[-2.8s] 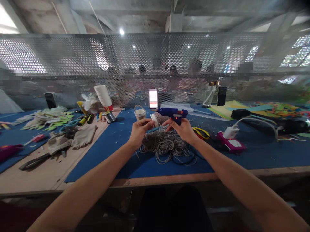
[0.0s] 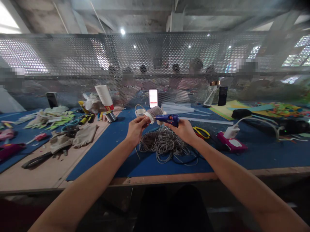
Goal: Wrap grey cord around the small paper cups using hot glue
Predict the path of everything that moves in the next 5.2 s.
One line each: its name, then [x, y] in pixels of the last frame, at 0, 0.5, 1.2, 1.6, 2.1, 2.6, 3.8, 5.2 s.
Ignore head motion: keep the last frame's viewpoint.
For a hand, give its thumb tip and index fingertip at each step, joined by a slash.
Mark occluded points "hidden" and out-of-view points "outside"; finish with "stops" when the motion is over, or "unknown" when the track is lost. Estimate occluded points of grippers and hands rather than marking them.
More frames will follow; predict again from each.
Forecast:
blue hot glue gun: [170, 119] [170, 119] [170, 119] [170, 119] [171, 119] [170, 119] [181, 113] hidden
cord-wrapped paper cup with handle: [154, 113] [154, 113] [154, 114] [155, 114] [155, 114] [155, 114] [156, 116] [158, 118]
right hand: [166, 124]/[170, 125] [166, 124]/[170, 126] [166, 124]/[170, 126] [166, 123]/[170, 125] [166, 123]/[170, 125] [166, 123]/[170, 125] [182, 113]/[183, 120] [173, 117]/[173, 116]

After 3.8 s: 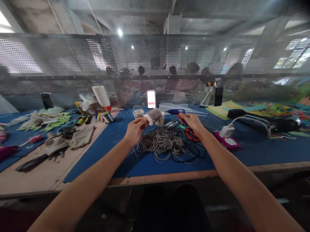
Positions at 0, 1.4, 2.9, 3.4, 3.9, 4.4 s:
blue hot glue gun: [178, 113] hidden [188, 124] stops
cord-wrapped paper cup with handle: [154, 117] [156, 118] [158, 120] [159, 123] [159, 125] [160, 126]
left hand: [148, 119]/[146, 119] [151, 121]/[150, 121] [158, 124]/[157, 126] [160, 126]/[159, 127] [161, 128]/[159, 129] [161, 129]/[160, 129]
right hand: [179, 113]/[180, 120] [171, 118]/[171, 117] [162, 126]/[162, 126] [163, 125]/[162, 125] stops

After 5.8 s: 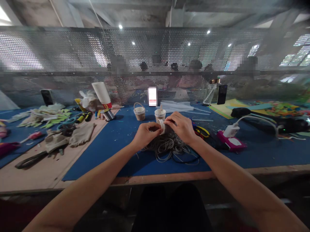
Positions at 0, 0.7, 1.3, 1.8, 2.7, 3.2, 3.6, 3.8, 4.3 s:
left hand: [163, 130]/[162, 131] [163, 130]/[162, 131] [163, 130]/[162, 131] [163, 130]/[162, 131] [156, 121]/[158, 120] [158, 123]/[159, 121] [162, 125]/[163, 124] [161, 120]/[162, 120] [156, 115]/[157, 115]
right hand: [166, 122]/[166, 122] [167, 121]/[166, 122] [166, 121]/[167, 122] [167, 120]/[166, 121] [172, 113]/[172, 120] [171, 116]/[169, 121] [172, 123]/[166, 122] [173, 127]/[166, 120] [171, 126]/[165, 120]

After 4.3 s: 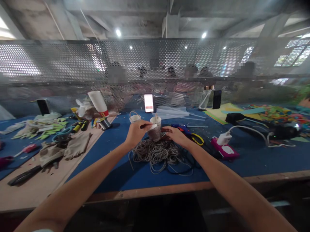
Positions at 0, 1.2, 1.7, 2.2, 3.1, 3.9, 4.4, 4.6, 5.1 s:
cord-wrapped paper cup with handle: [154, 132] [160, 127] [163, 130] [162, 133] [162, 133] [162, 133] [162, 133] [162, 133] hidden
left hand: [151, 125]/[152, 125] [160, 127]/[161, 125] [164, 127]/[165, 126] [152, 121]/[157, 118] [149, 123]/[147, 122] [149, 131]/[150, 130] [150, 132]/[151, 128] [152, 134]/[154, 132] [153, 135]/[153, 132]
right hand: [167, 135]/[161, 128] [170, 132]/[164, 126] [175, 127]/[171, 122] [179, 123]/[175, 119] [165, 127]/[166, 115] [164, 130]/[165, 121] [165, 132]/[166, 117] [166, 131]/[166, 118] [168, 131]/[167, 118]

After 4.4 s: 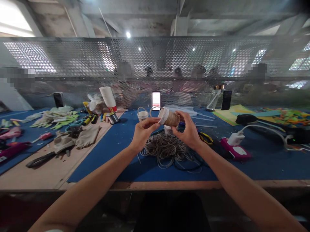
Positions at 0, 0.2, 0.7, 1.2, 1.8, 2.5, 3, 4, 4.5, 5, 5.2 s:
cord-wrapped paper cup with handle: [170, 117] [169, 118] [170, 120] [169, 121] [165, 124] [166, 124] [164, 124] [168, 126] [173, 123] [168, 123] [168, 123]
left hand: [160, 125]/[160, 122] [161, 127]/[164, 126] [162, 128]/[163, 126] [163, 130]/[163, 128] [162, 129]/[163, 127] [159, 129]/[157, 126] [158, 127]/[153, 121] [157, 132]/[158, 121] [165, 135]/[163, 121] stops
right hand: [174, 127]/[176, 112] [175, 126]/[176, 112] [177, 126]/[178, 112] [178, 126]/[176, 114] [176, 128]/[171, 119] [177, 127]/[175, 114] [173, 129]/[171, 118] [173, 129]/[176, 115] [167, 136]/[175, 116] [167, 138]/[170, 120] [168, 137]/[171, 123]

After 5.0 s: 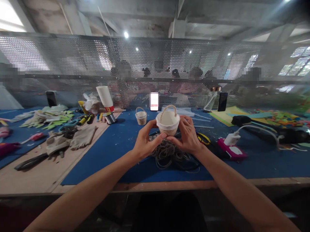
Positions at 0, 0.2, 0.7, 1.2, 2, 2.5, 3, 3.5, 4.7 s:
cord-wrapped paper cup with handle: [168, 123] [167, 123] [169, 126] [169, 127] [169, 128] [170, 129] [168, 125] [154, 114] [155, 121]
left hand: [165, 135]/[163, 121] [165, 135]/[163, 122] [166, 137]/[161, 122] [166, 138]/[164, 123] [167, 137]/[164, 125] [169, 140]/[166, 125] [164, 135]/[161, 122] [157, 120]/[151, 114] [143, 120]/[140, 118]
right hand: [166, 138]/[169, 121] [167, 137]/[170, 123] [182, 122]/[175, 118] [174, 121]/[175, 121] [174, 122]/[175, 122] [175, 123]/[174, 123] [180, 119]/[173, 122] stops

